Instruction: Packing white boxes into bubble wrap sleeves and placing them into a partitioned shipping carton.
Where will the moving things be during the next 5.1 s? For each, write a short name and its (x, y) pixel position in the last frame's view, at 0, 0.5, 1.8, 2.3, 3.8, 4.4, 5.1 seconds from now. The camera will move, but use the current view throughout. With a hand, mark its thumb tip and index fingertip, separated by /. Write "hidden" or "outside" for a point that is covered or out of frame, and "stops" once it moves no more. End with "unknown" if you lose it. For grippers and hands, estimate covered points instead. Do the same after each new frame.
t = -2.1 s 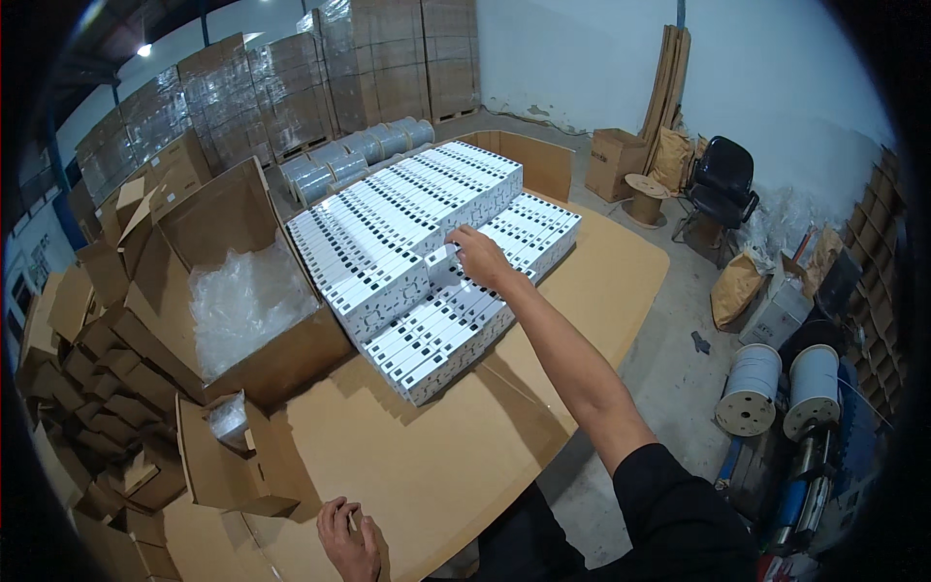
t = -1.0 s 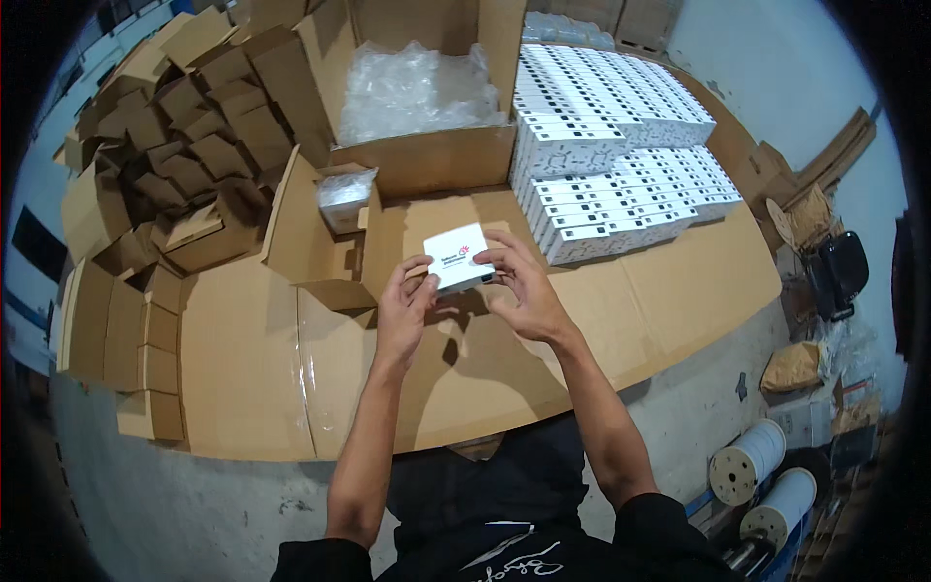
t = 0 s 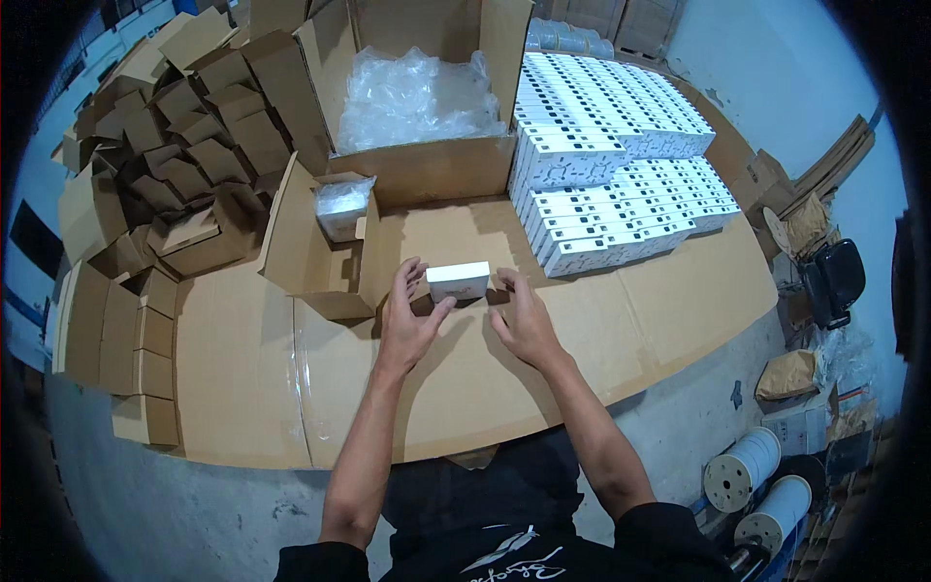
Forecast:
clear bubble wrap sleeve: hidden hidden (453, 291) (462, 361) (459, 356) (459, 361) (466, 371)
left hand: (445, 298)/(424, 265) (468, 132)/(454, 114) (408, 286)/(418, 277) (412, 353)/(418, 357) (417, 347)/(422, 361) (396, 349)/(408, 358) (417, 335)/(428, 344)
right hand: (494, 310)/(503, 278) (498, 323)/(504, 295) (502, 325)/(490, 307) (502, 339)/(491, 347) (506, 338)/(497, 350) (496, 322)/(487, 341) (499, 322)/(491, 323)

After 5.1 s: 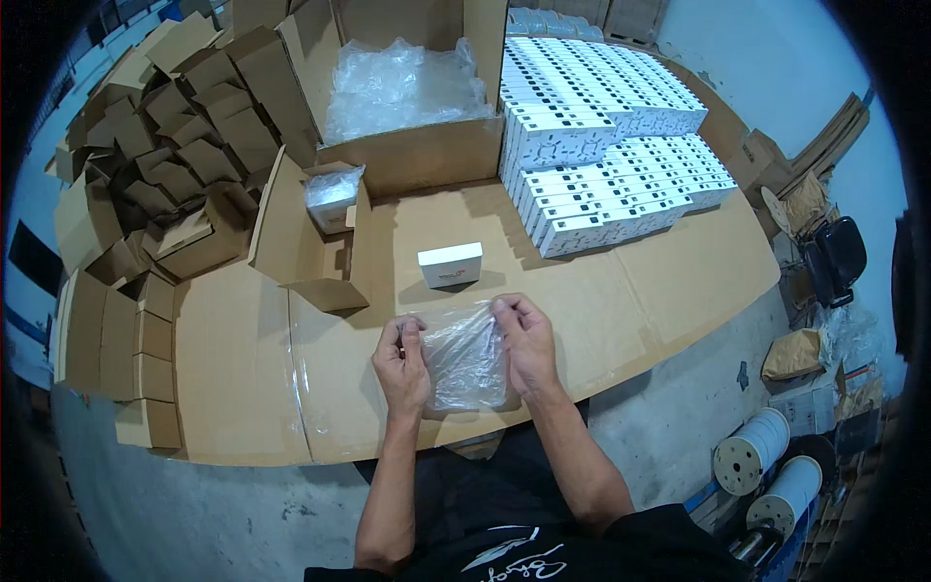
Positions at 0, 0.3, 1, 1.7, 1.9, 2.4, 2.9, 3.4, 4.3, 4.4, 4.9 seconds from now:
small white box with red logo: (451, 265) (451, 265) (451, 265) (451, 265) (451, 265) (451, 265) (451, 265) (451, 265) (459, 235) (453, 244) (456, 278)
clear bubble wrap sleeve: (463, 356) (457, 353) (457, 345) (455, 340) (460, 346) (467, 356) (467, 352) (456, 336) (453, 335) stops
left hand: (411, 322)/(423, 331) (400, 324)/(415, 331) (465, 355)/(444, 331) (459, 347)/(441, 331) (460, 347)/(439, 329) (476, 361)/(440, 329) (481, 368)/(438, 326) (470, 362)/(426, 331) (463, 361)/(414, 331) (462, 360)/(412, 328) (457, 353)/(409, 329)
right hand: (494, 305)/(486, 306) (482, 329)/(477, 340) (493, 314)/(493, 290) (490, 314)/(493, 308) (493, 321)/(489, 311) (456, 340)/(448, 327) (463, 335)/(462, 335) (488, 261)/(468, 235) (492, 251)/(502, 237) (490, 257)/(499, 244) (493, 275)/(501, 261)

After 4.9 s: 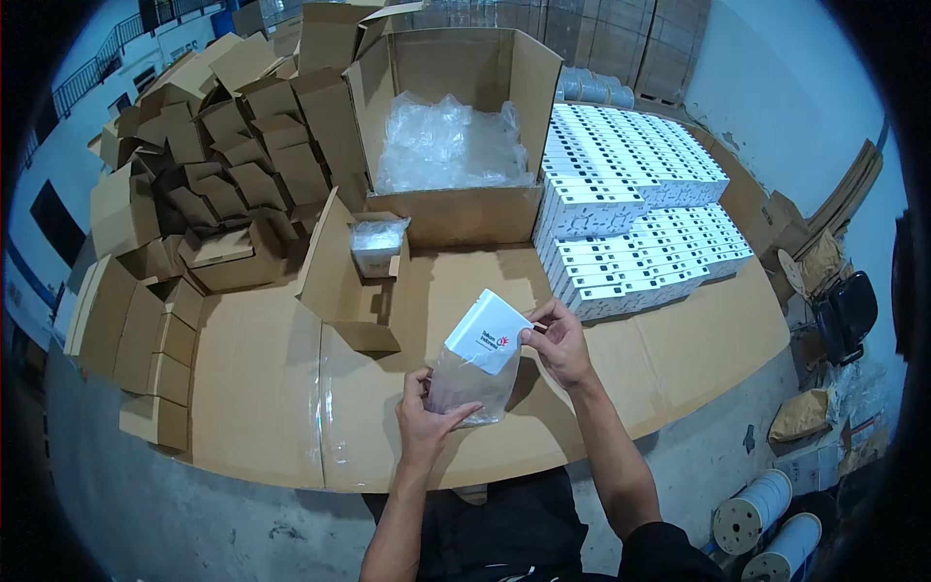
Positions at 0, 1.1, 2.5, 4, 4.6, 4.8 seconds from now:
small white box with red logo: (487, 333) (480, 353) (484, 390) (492, 380) (492, 369) (481, 308)
clear bubble wrap sleeve: (471, 384) (482, 386) (484, 391) (493, 381) (492, 369) (481, 308)
left hand: (480, 402)/(436, 375) (462, 365)/(463, 359) (465, 386)/(465, 387) (483, 385)/(480, 363) (480, 389)/(462, 357) (470, 407)/(447, 370)
right hand: (522, 334)/(530, 321) (499, 364)/(492, 354) (505, 386)/(511, 392) (502, 388)/(498, 366) (518, 374)/(512, 355) (517, 318)/(514, 302)

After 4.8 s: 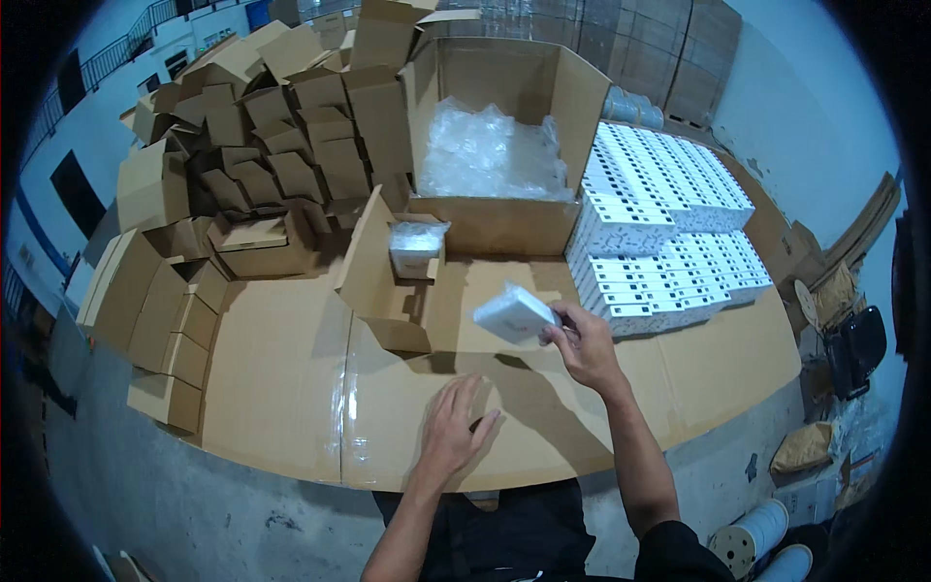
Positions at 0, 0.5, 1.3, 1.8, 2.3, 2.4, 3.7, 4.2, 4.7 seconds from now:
small white box with red logo: (515, 316) (425, 228) (418, 251) (414, 264) (417, 254) stops
clear bubble wrap sleeve: (515, 316) (425, 227) (418, 249) (414, 261) (418, 251) stops
small white box with red logo: hidden hidden hidden hidden hidden hidden (669, 258) (534, 349) (519, 316)
left hand: (493, 412)/(474, 374) (493, 410)/(487, 384) (495, 412)/(488, 388) (493, 413)/(487, 390) (482, 412)/(482, 393) (479, 414)/(480, 396) (479, 405)/(476, 386) (484, 353)/(498, 354) (492, 330)/(486, 312)
right hand: (548, 329)/(545, 313) (453, 239)/(451, 226) (439, 253)/(437, 240) (434, 260)/(433, 255) (482, 249)/(490, 218) (545, 238)/(553, 208) (664, 271)/(667, 253) (548, 367)/(546, 344) (535, 331)/(547, 324)

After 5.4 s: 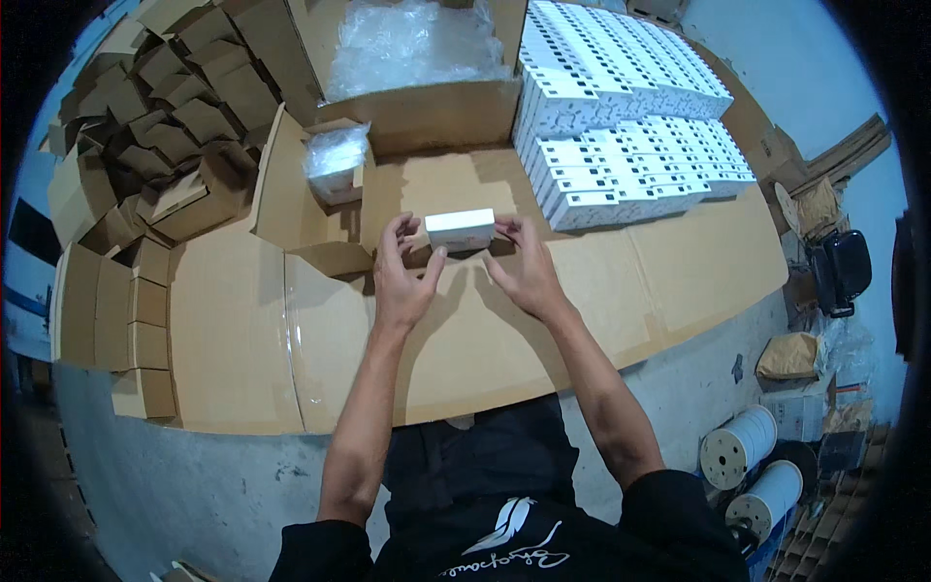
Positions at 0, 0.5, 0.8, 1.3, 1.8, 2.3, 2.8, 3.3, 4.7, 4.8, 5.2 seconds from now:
clear bubble wrap sleeve: hidden hidden hidden (377, 23) outside (418, 203) (460, 303) (449, 322) (438, 318) (447, 321) (453, 331)
left hand: (440, 252)/(415, 219) (441, 177)/(413, 140) (417, 24)/(402, 13) (360, 23)/(358, 18) outside (373, 216)/(371, 194) (449, 327)/(435, 301) (424, 335)/(404, 294) (399, 308)/(393, 316) (414, 311)/(399, 318) (421, 318)/(397, 308)
right hand: (489, 259)/(505, 225) (490, 282)/(504, 238) (485, 289)/(501, 247) (482, 283)/(500, 242) (481, 286)/(496, 247) (499, 275)/(511, 250) (454, 315)/(474, 312) (484, 317)/(485, 313) (472, 325)/(480, 309) (470, 316)/(475, 300) (513, 284)/(498, 286)

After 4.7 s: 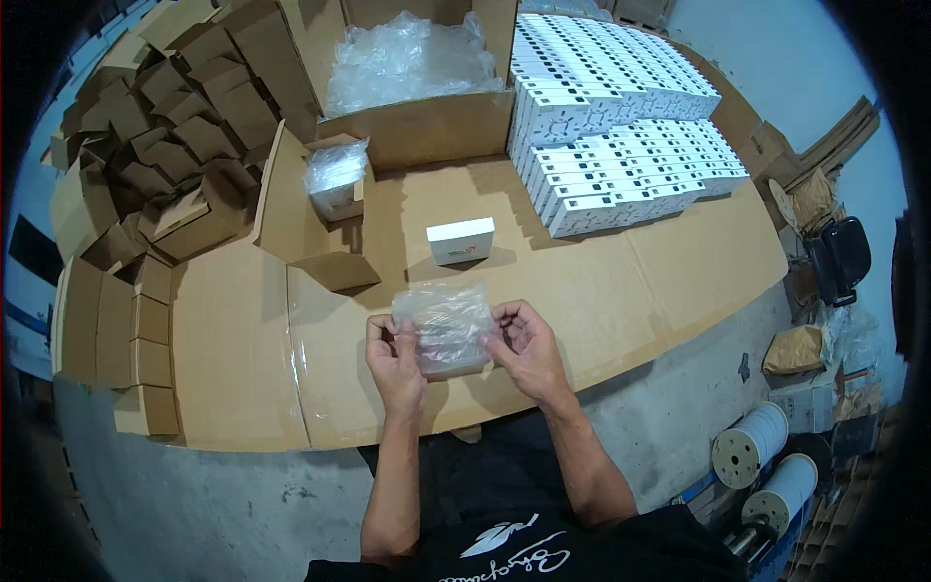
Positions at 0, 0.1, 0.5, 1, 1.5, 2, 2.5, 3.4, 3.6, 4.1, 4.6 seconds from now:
clear bubble wrap sleeve: (444, 329) (453, 331) (459, 341) (461, 345) (455, 340) (459, 349) (452, 350) (463, 344) stops
left hand: (405, 320)/(399, 329) (419, 323)/(405, 331) (427, 330)/(403, 320) (417, 316)/(432, 315) (422, 319)/(425, 317) (438, 322)/(432, 323) (399, 316)/(406, 320) (469, 359)/(445, 330) (470, 354)/(445, 328) (468, 352)/(444, 331) (464, 348)/(437, 326)
right hand: (478, 334)/(485, 319) (476, 325)/(480, 310) (517, 291)/(502, 295) (484, 318)/(484, 329) (488, 317)/(488, 331) (498, 301)/(488, 302) (493, 318)/(493, 337) (498, 301)/(497, 275) (488, 309)/(488, 293) (487, 306)/(486, 286) (484, 328)/(481, 309)

